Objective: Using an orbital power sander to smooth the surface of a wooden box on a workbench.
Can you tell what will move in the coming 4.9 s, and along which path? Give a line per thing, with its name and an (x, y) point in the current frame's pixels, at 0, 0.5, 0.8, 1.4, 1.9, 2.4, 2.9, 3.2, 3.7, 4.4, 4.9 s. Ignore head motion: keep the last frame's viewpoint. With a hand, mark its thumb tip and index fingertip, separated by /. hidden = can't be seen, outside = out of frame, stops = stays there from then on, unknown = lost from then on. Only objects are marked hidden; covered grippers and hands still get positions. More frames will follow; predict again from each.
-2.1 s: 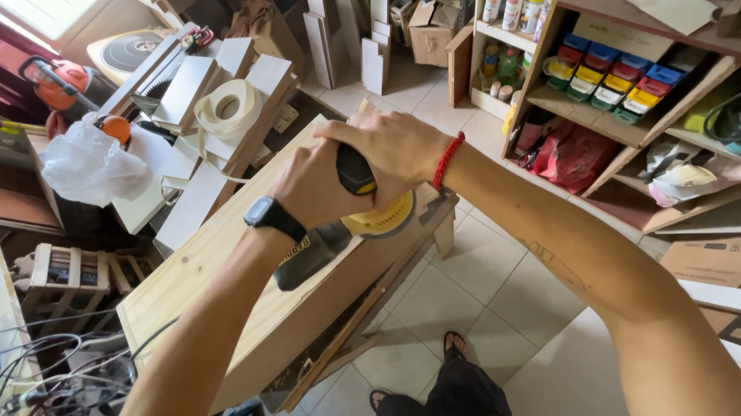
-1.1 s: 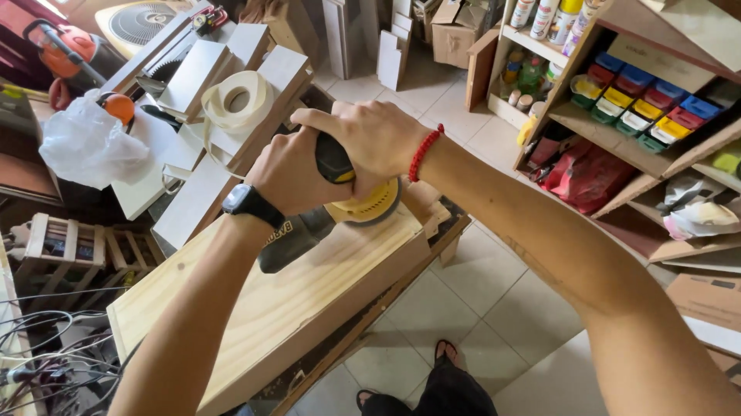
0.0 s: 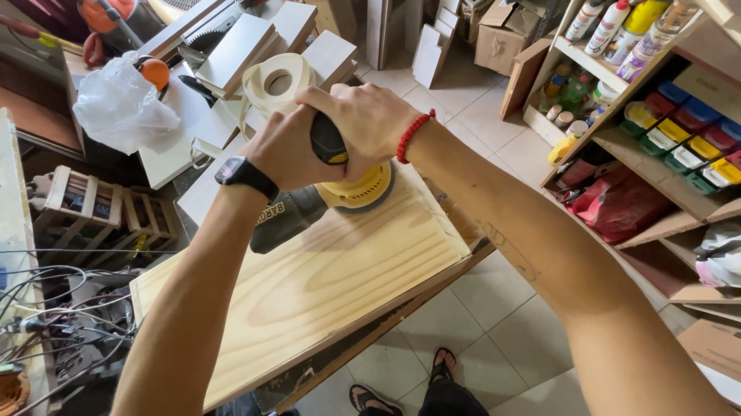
yellow and black orbital sander: (339, 178) (359, 199) (367, 212) (374, 214) (379, 166) (352, 136) (385, 171) (408, 206) (418, 241) (352, 174) (355, 140)
left hand: (355, 179)/(327, 121) (376, 204)/(347, 145) (388, 218)/(355, 158) (388, 222)/(360, 163) (397, 171)/(366, 109) (361, 128)/(337, 84) (409, 163)/(369, 107) (437, 197)/(397, 142) (444, 238)/(410, 175) (363, 170)/(334, 122) (367, 134)/(338, 93)
right hand: (346, 179)/(307, 108) (363, 202)/(327, 124) (370, 216)/(332, 134) (377, 220)/(341, 136) (385, 170)/(343, 89) (353, 136)/(314, 62) (386, 172)/(348, 91) (405, 207)/(377, 120) (415, 246)/(385, 161) (360, 179)/(305, 99) (360, 140)/(311, 63)

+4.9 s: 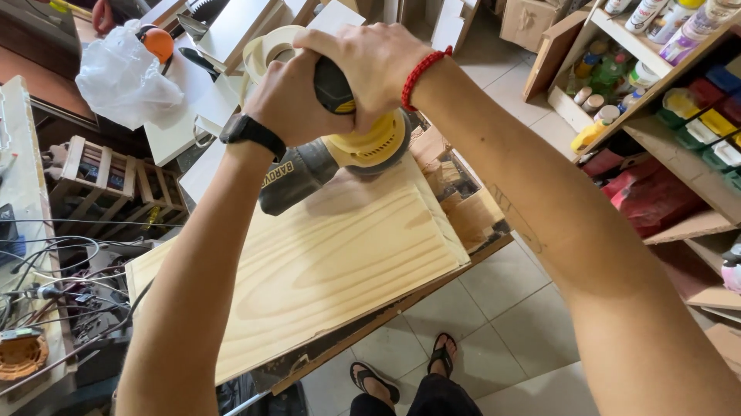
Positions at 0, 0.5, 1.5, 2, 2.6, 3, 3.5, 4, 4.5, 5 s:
yellow and black orbital sander: (347, 129) (343, 138) (330, 137) (326, 138) (349, 134) (374, 148) (317, 180) (314, 177) (326, 150) (314, 145)
left hand: (359, 123)/(331, 75) (357, 128)/(325, 74) (344, 128)/(314, 74) (339, 129)/(313, 74) (360, 125)/(337, 69) (390, 140)/(361, 79) (332, 177)/(300, 115) (330, 173)/(301, 108) (338, 143)/(310, 90) (325, 136)/(297, 86)
right hand: (353, 129)/(299, 40) (344, 135)/(294, 50) (330, 138)/(283, 54) (323, 136)/(279, 55) (351, 134)/(305, 50) (374, 146)/(334, 59) (318, 183)/(268, 101) (315, 176)/(270, 96) (323, 153)/(278, 69) (311, 145)/(264, 64)

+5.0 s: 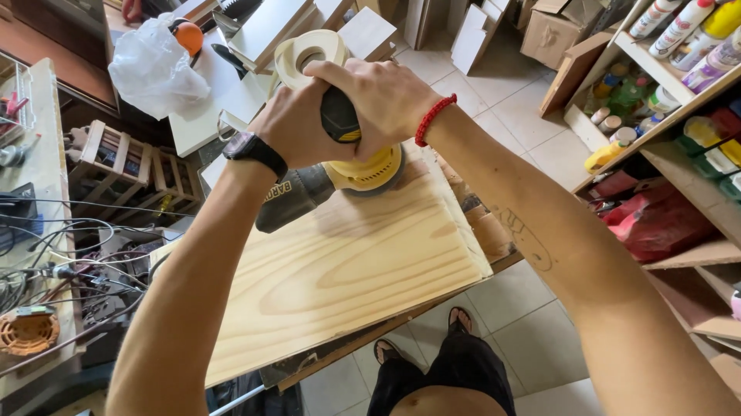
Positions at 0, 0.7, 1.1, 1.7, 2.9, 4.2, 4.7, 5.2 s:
yellow and black orbital sander: (351, 154) (329, 165) (314, 171) (270, 197) (284, 192) (363, 159) (297, 190) (227, 220)
left hand: (363, 146)/(339, 96) (341, 164)/(315, 108) (326, 173)/(298, 118) (277, 203)/(254, 150) (295, 197)/(270, 140) (378, 154)/(349, 87) (309, 189)/(287, 136) (229, 232)/(198, 188)
right hand: (348, 153)/(312, 74) (330, 166)/(287, 86) (316, 176)/(271, 101) (277, 200)/(215, 126) (288, 194)/(229, 118) (360, 158)/(326, 82) (292, 194)/(250, 121) (231, 228)/(180, 167)

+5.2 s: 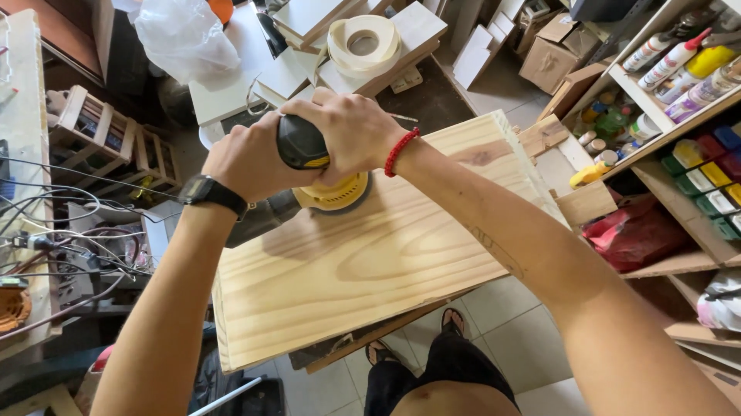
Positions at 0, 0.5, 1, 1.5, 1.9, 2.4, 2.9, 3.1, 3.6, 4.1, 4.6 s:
yellow and black orbital sander: (316, 172) (322, 178) (355, 181) (351, 187) (356, 184) (358, 182) (349, 184) (359, 182) (403, 156) (465, 123) (363, 155)
left hand: (323, 183)/(287, 137) (333, 186)/(296, 141) (369, 192)/(332, 142) (361, 197)/(329, 147) (371, 192)/(338, 143) (369, 192)/(337, 141) (358, 192)/(324, 143) (368, 189)/(336, 140) (414, 162)/(398, 109) (486, 125)/(454, 72) (371, 158)/(346, 116)
right hand: (317, 182)/(279, 110) (326, 187)/(291, 117) (354, 190)/(324, 114) (348, 196)/(321, 113) (353, 192)/(325, 109) (357, 191)/(328, 110) (349, 192)/(319, 113) (358, 190)/(329, 108) (403, 162)/(388, 87) (469, 127)/(451, 52) (360, 162)/(338, 95)

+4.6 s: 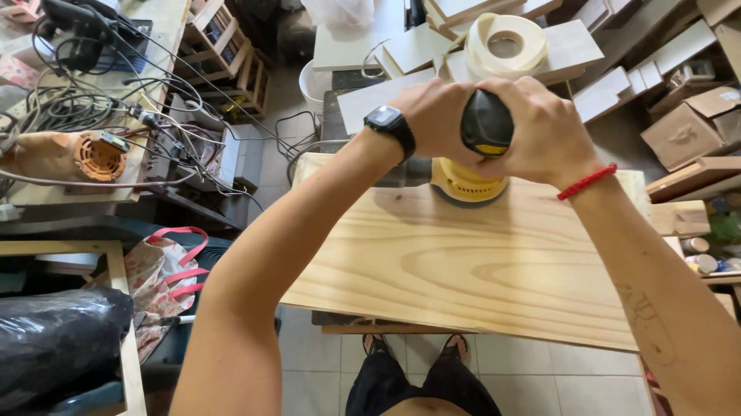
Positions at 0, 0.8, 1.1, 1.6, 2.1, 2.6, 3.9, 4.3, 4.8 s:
yellow and black orbital sander: (476, 158) (315, 151) (345, 146) (418, 143) (410, 148) (316, 148) (389, 144) (386, 147) (379, 146)
left hand: (486, 165)/(477, 113) (319, 162)/(302, 113) (354, 157)/(336, 106) (433, 161)/(416, 95) (420, 159)/(406, 99) (321, 157)/(303, 103) (396, 147)/(388, 94) (392, 151)/(378, 104) (385, 153)/(371, 103)
right hand: (470, 164)/(480, 90) (311, 160)/(298, 86) (345, 156)/(332, 81) (415, 158)/(410, 75) (405, 157)/(402, 79) (312, 155)/(300, 82) (387, 150)/(371, 77) (387, 154)/(369, 68) (374, 154)/(365, 73)

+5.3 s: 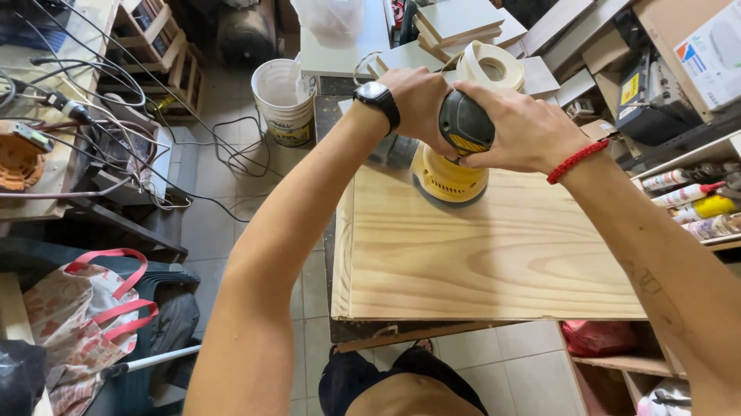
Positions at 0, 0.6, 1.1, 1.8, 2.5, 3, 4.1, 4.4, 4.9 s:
yellow and black orbital sander: (454, 156) (423, 152) (396, 149) (415, 153) (482, 154) (447, 153) (390, 147) (395, 145) (411, 147)
left hand: (458, 162)/(438, 115) (427, 158)/(401, 111) (402, 156)/(373, 108) (423, 161)/(385, 116) (490, 161)/(458, 115) (456, 160)/(421, 114) (392, 158)/(350, 104) (399, 159)/(357, 104) (415, 158)/(376, 102)
right hand: (458, 162)/(455, 85) (428, 159)/(419, 85) (397, 156)/(394, 82) (425, 163)/(414, 88) (492, 162)/(487, 92) (446, 157)/(449, 90) (387, 150)/(393, 76) (394, 150)/(402, 77) (411, 152)/(421, 79)

